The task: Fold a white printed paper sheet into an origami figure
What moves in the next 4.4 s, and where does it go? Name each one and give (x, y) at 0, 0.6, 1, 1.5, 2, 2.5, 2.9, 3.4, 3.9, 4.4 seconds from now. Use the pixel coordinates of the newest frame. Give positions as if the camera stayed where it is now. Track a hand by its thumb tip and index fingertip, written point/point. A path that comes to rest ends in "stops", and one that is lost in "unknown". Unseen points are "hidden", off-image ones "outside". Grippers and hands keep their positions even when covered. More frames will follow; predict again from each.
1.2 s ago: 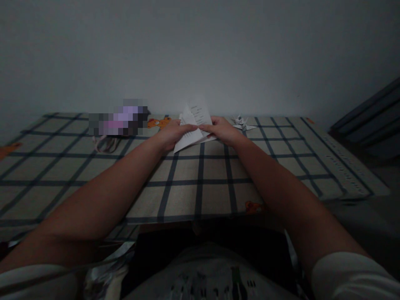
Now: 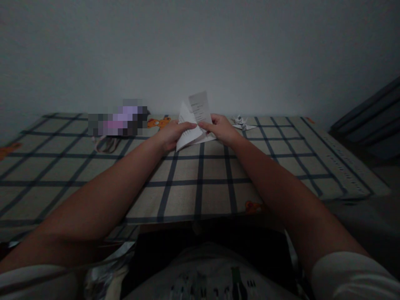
narrow printed paper strip: (201, 108) (201, 107) (200, 110) (202, 111) (199, 109) (200, 111) (203, 109) (204, 103) (221, 92) (218, 122)
right hand: (199, 124)/(198, 124) (201, 126)/(201, 126) (200, 127)/(201, 128) (199, 125)/(201, 127) (200, 127)/(203, 129) (200, 129)/(200, 129) (199, 126)/(200, 126) (200, 124)/(202, 126) (217, 103)/(217, 115) (223, 130)/(225, 130)

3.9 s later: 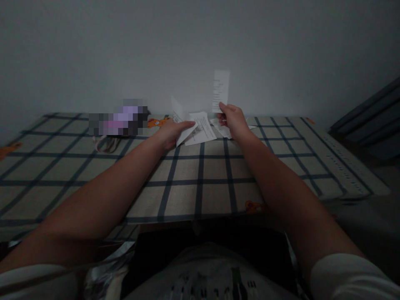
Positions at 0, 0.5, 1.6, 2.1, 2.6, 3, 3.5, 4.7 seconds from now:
narrow printed paper strip: (221, 92) (218, 122) (218, 126) (218, 124) (218, 124) (216, 122) (218, 123) (228, 123)
right hand: (217, 103)/(217, 115) (223, 130)/(225, 131) (225, 123)/(229, 123) (222, 128)/(227, 127) (221, 128)/(225, 126) (217, 128)/(221, 126) (220, 128)/(224, 127) (197, 120)/(197, 129)

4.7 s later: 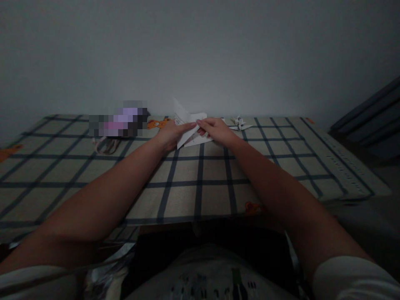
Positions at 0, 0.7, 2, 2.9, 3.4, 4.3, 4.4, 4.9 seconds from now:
white printed paper sheet: (185, 121) (194, 124) (190, 119) (199, 124) (198, 126) (198, 126) (198, 126) (199, 122)
left hand: (197, 125)/(197, 121) (189, 114)/(193, 115) (180, 112)/(186, 111) (195, 126)/(193, 111) (200, 130)/(199, 126) (197, 126)/(196, 126) (196, 126)/(196, 126) (196, 122)/(192, 128)
right hand: (197, 121)/(196, 130) (199, 119)/(200, 123) (199, 138)/(194, 126) (203, 117)/(206, 113) (202, 115)/(208, 125) (203, 115)/(205, 121) (203, 115)/(206, 121) (207, 110)/(210, 118)

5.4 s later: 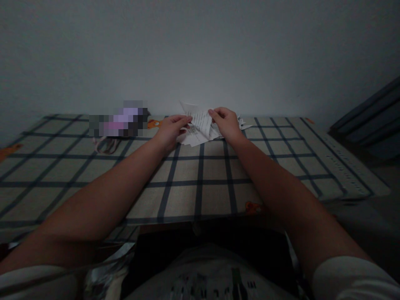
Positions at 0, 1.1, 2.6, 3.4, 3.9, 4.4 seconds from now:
left hand: (192, 118)/(190, 121) (182, 109)/(181, 112) (192, 122)/(186, 127) (193, 120)/(194, 126) (195, 123)/(196, 129) (196, 127)/(197, 134)
right hand: (208, 108)/(211, 118) (205, 113)/(208, 120) (209, 105)/(210, 120) (206, 115)/(211, 126) (209, 113)/(215, 124) (213, 108)/(217, 122)

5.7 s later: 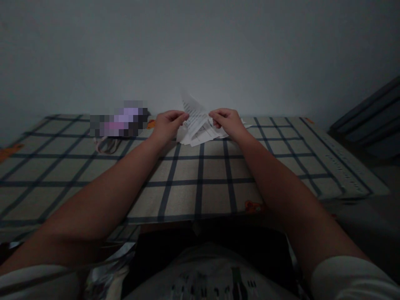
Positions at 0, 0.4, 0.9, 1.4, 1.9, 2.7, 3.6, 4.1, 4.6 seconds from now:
white printed paper sheet: (197, 118) (197, 118) (195, 108) (197, 121) (202, 130) (194, 124) (195, 131) (194, 127) (195, 124)
left hand: (189, 115)/(188, 118) (189, 118)/(190, 115) (191, 119)/(190, 118) (194, 121)/(191, 112) (201, 130)/(198, 131) (190, 116)/(190, 119) (196, 120)/(195, 123) (192, 119)/(190, 124) unknown
right hand: (208, 112)/(211, 119) (208, 117)/(210, 114) (204, 119)/(204, 118) (204, 122)/(202, 117) (203, 116)/(204, 119) (203, 119)/(205, 124) (200, 123)/(201, 127) (204, 123)/(205, 127) (204, 121)/(205, 125)

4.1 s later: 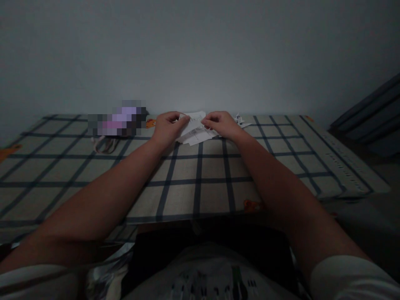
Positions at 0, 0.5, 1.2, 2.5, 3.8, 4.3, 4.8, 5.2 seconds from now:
white printed paper sheet: (192, 126) (193, 123) (197, 117) (194, 122) (195, 120) (197, 124) stops
right hand: (202, 122)/(203, 126) (202, 120)/(204, 124) (199, 123)/(202, 128) (199, 131)/(200, 133) (207, 118)/(207, 124) (203, 124)/(204, 127) stops

